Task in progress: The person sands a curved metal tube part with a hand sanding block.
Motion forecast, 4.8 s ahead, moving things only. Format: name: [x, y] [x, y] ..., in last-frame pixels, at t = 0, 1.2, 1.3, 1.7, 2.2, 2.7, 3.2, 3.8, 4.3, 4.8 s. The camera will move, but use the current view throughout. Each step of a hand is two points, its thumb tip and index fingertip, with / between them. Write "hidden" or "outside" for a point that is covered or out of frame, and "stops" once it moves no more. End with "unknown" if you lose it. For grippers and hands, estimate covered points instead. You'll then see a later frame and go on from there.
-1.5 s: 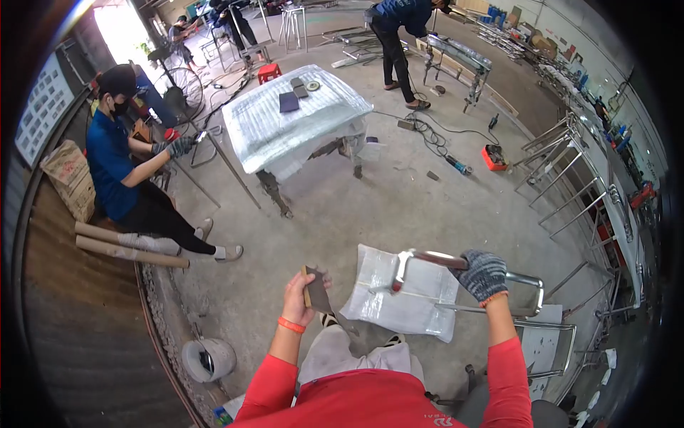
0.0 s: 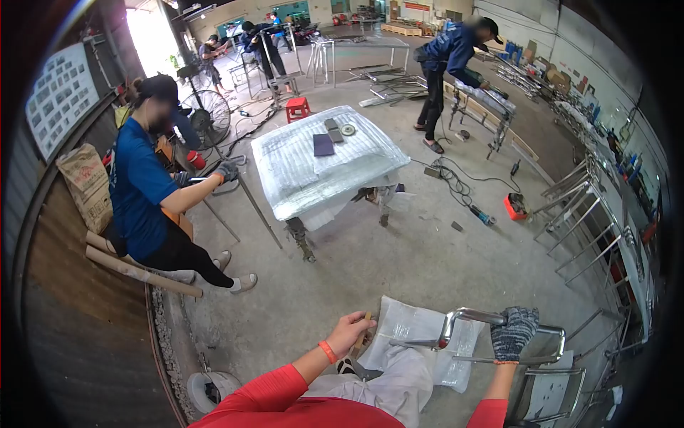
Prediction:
grey and yellow sanding block: [364, 332] [454, 322] [454, 321] [475, 307] [460, 303] [469, 302] [469, 313] [461, 305] [461, 303] [465, 310]
left hand: [374, 321]/[377, 316] [464, 306]/[468, 291] [471, 301]/[474, 292] [489, 289]/[496, 299] [472, 285]/[479, 287] [470, 300]/[480, 291] [494, 299]/[496, 308] [469, 301]/[478, 284] [461, 322]/[473, 289] [492, 294]/[497, 299]

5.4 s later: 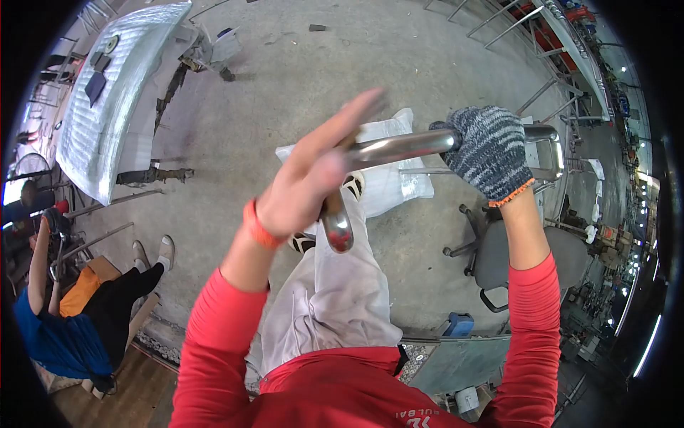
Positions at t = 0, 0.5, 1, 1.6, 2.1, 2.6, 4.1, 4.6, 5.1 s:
curved chrome tube frame: [438, 140] [434, 129] [435, 122] [513, 127] [428, 120] [425, 122] [423, 124] [428, 136] [432, 136]
grey and yellow sanding block: [342, 150] [230, 166] [238, 292] [454, 115] [443, 147] [390, 155] [347, 186] [359, 175] [372, 185]
left hand: [345, 169]/[368, 92] [241, 114]/[222, 114] [254, 291]/[213, 267] [436, 136]/[453, 85] [424, 155]/[446, 149] [377, 156]/[382, 150] [338, 203]/[344, 197] [332, 181]/[358, 177] [358, 185]/[369, 184]
right hand: [447, 141]/[454, 129] [447, 134]/[455, 123] [427, 148]/[439, 114] [428, 147]/[430, 107] [442, 127]/[447, 118] [440, 129]/[446, 120] [440, 134]/[443, 121] [451, 139]/[447, 132] [450, 142]/[447, 131]

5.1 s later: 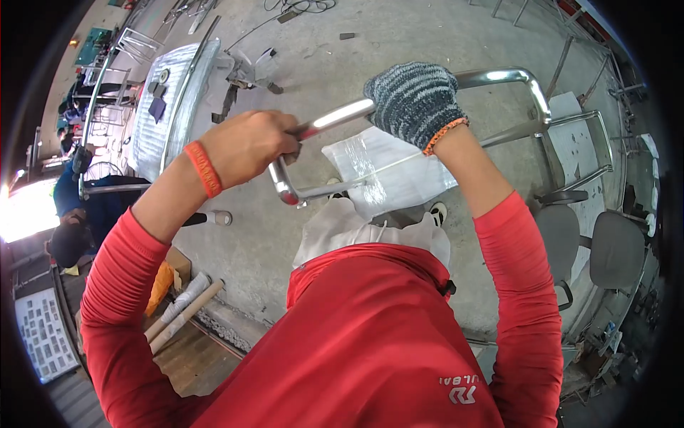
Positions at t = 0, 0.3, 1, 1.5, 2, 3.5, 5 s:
curved chrome tube frame: [366, 106] [362, 104] [364, 106] [362, 103] [366, 106] [358, 106] [389, 61]
grey and yellow sanding block: [291, 148] [287, 178] [328, 136] [291, 184] hidden hidden [285, 191]
left hand: [279, 149]/[288, 148] [275, 185]/[286, 177] [314, 132]/[318, 134] [274, 192]/[287, 182] [327, 129]/[329, 131] [317, 131]/[320, 134] [291, 200]/[273, 191]
right hand: [381, 107]/[384, 99] [377, 103]/[382, 95] [382, 106]/[386, 99] [380, 106]/[383, 96] [380, 102]/[385, 98] [377, 105]/[379, 100] [292, 117]/[283, 92]

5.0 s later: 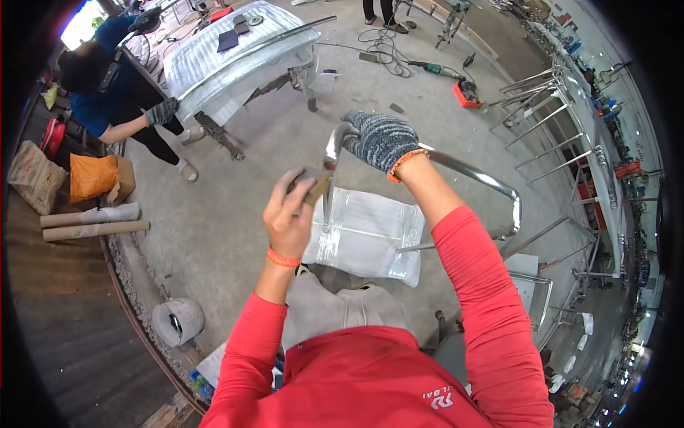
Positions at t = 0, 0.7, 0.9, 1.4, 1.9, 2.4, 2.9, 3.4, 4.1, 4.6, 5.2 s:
curved chrome tube frame: [438, 157] [447, 152] [442, 153] [440, 152] [456, 157] [461, 162] [471, 174] [468, 174] [463, 176] [396, 150] [402, 180]
grey and yellow sanding block: [313, 187] [342, 167] [346, 138] [338, 166] [308, 192] [315, 181] [343, 141] [345, 142] [343, 145] [292, 179] [334, 166]
left hand: [309, 197]/[307, 180] [345, 173]/[344, 157] [345, 156]/[345, 138] [336, 173]/[335, 158] [323, 205]/[302, 180] [327, 189]/[294, 155] [360, 149]/[323, 112] [360, 156]/[326, 115] [354, 159]/[330, 117] [292, 159]/[291, 146] [361, 121]/[378, 125]
right hand: [351, 142]/[356, 121] [354, 129]/[362, 119] [353, 130]/[361, 121] [351, 132]/[360, 122] [355, 128]/[361, 117] [347, 137]/[355, 125] [350, 143]/[353, 129] [347, 145]/[354, 133] [351, 152]/[354, 138] [383, 162]/[406, 157] [402, 181]/[416, 180]

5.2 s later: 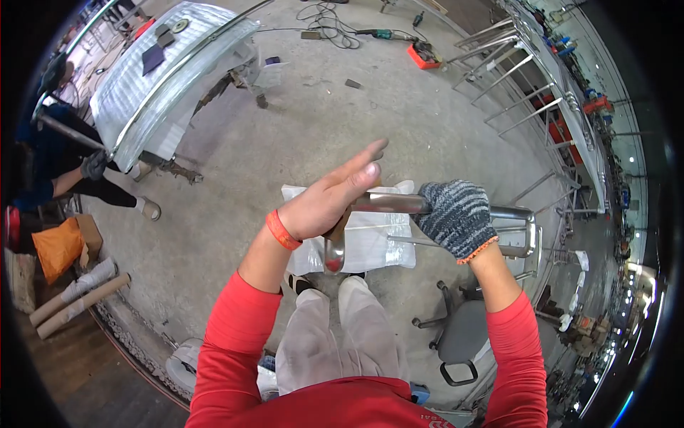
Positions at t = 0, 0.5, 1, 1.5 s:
curved chrome tube frame: [415, 204] [415, 205] [413, 220] [412, 220]
grey and yellow sanding block: [340, 223] [341, 201] [371, 210] [360, 212]
left hand: [370, 159]/[380, 146] [333, 164]/[372, 149] [381, 171]/[412, 176] [377, 175]/[405, 173]
right hand: [415, 208]/[430, 202] [417, 210]/[427, 202] [417, 221]/[427, 214] [415, 222]/[427, 215]

